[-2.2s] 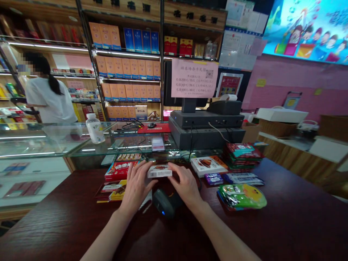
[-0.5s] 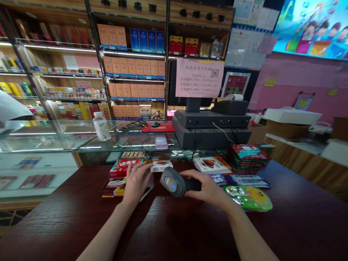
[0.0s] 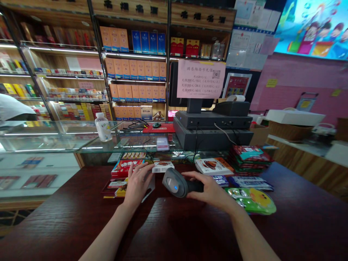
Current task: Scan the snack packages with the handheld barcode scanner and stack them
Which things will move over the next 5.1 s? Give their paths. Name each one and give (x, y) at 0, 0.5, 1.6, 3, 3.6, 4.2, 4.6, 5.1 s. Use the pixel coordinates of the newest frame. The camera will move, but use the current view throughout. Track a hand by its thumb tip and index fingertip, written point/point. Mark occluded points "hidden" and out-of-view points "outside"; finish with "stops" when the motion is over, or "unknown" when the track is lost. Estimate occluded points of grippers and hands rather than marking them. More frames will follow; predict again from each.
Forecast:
black handheld barcode scanner: (178, 183) (178, 185) (169, 204) stops
white and orange Dove chocolate box: (163, 166) (163, 167) (163, 167) (174, 165) (169, 159) stops
left hand: (151, 173)/(154, 166) (152, 173)/(155, 166) (152, 174)/(155, 167) (154, 171)/(150, 156) (151, 172)/(150, 159) (148, 171)/(149, 159) (149, 172)/(147, 163) (149, 171)/(145, 157)
right hand: (187, 196)/(181, 176) (187, 197)/(180, 176) (184, 211)/(171, 189) (193, 168)/(195, 166) (190, 169)/(190, 165) (189, 172)/(186, 165) (190, 171)/(189, 164) (193, 171)/(191, 160)

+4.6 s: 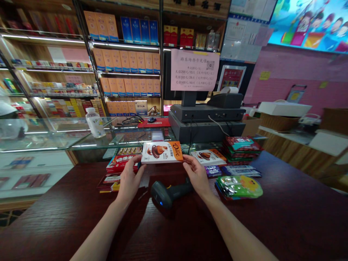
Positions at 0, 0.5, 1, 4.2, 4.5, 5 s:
white and orange Dove chocolate box: (162, 152) (162, 150) (163, 154) (116, 158) stops
left hand: (144, 165)/(142, 157) (144, 165)/(140, 151) (144, 164)/(134, 147) (106, 154)/(105, 151) unknown
right hand: (184, 163)/(183, 156) (187, 163)/(185, 152) (187, 164)/(187, 149) (135, 151)/(137, 148) stops

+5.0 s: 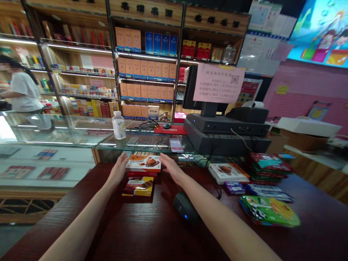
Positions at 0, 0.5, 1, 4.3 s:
white and orange Dove chocolate box: (229, 171) (229, 171) (229, 171) (202, 170)
left hand: (127, 157)/(126, 153) (132, 155)/(133, 150) (162, 159)/(163, 155) (192, 169)/(189, 162)
right hand: (159, 156)/(159, 153) (168, 159)/(166, 155) (190, 166)/(184, 162) (219, 179)/(217, 168)

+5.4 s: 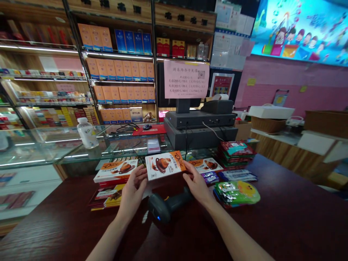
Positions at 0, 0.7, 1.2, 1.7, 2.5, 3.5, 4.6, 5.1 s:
black handheld barcode scanner: (163, 207) (163, 207) (163, 207) (163, 207) (163, 207) (173, 187) (168, 202) (165, 207)
white and orange Dove chocolate box: (165, 164) (163, 170) (156, 175) (156, 179) (156, 171) stops
left hand: (146, 178)/(143, 166) (146, 180)/(148, 171) (148, 179)/(148, 172) (159, 183)/(154, 168) (146, 178)/(144, 172) (145, 178)/(146, 169) (148, 177)/(150, 169) (147, 177)/(152, 170)
right hand: (185, 174)/(182, 160) (181, 177)/(180, 166) (178, 180)/(173, 167) (167, 182)/(162, 166) (177, 191)/(171, 177) (183, 201)/(175, 181) (181, 214)/(171, 191) (179, 216)/(166, 196)

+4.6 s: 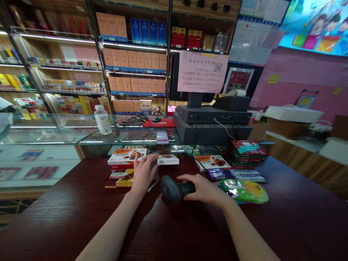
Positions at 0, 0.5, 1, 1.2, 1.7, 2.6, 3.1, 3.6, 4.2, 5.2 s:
white and orange Dove chocolate box: (167, 159) (167, 160) (173, 162) (172, 162) (169, 156) (172, 152) (173, 155) (155, 147) (132, 143) (126, 152)
left hand: (157, 165)/(159, 157) (156, 165)/(161, 159) (155, 165)/(158, 159) (154, 163)/(157, 158) (148, 161)/(151, 151) (149, 159)/(149, 151) (150, 159)/(151, 150) (134, 151)/(136, 143) (111, 156)/(113, 145) (105, 158)/(110, 152)
right hand: (186, 201)/(177, 180) (183, 202)/(173, 183) (193, 165)/(191, 157) (195, 162)/(192, 158) (192, 163)/(191, 160) (195, 163)/(192, 153) (196, 162)/(195, 150) (175, 154)/(176, 141) (151, 152)/(150, 138) (145, 161)/(142, 143)

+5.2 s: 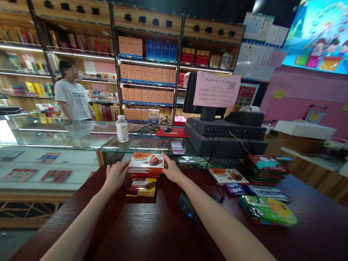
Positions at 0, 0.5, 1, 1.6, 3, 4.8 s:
left hand: (128, 166)/(131, 160) (128, 166)/(130, 160) (128, 165)/(129, 157) (166, 163)/(170, 158) (220, 177)/(218, 169) (217, 176)/(218, 167)

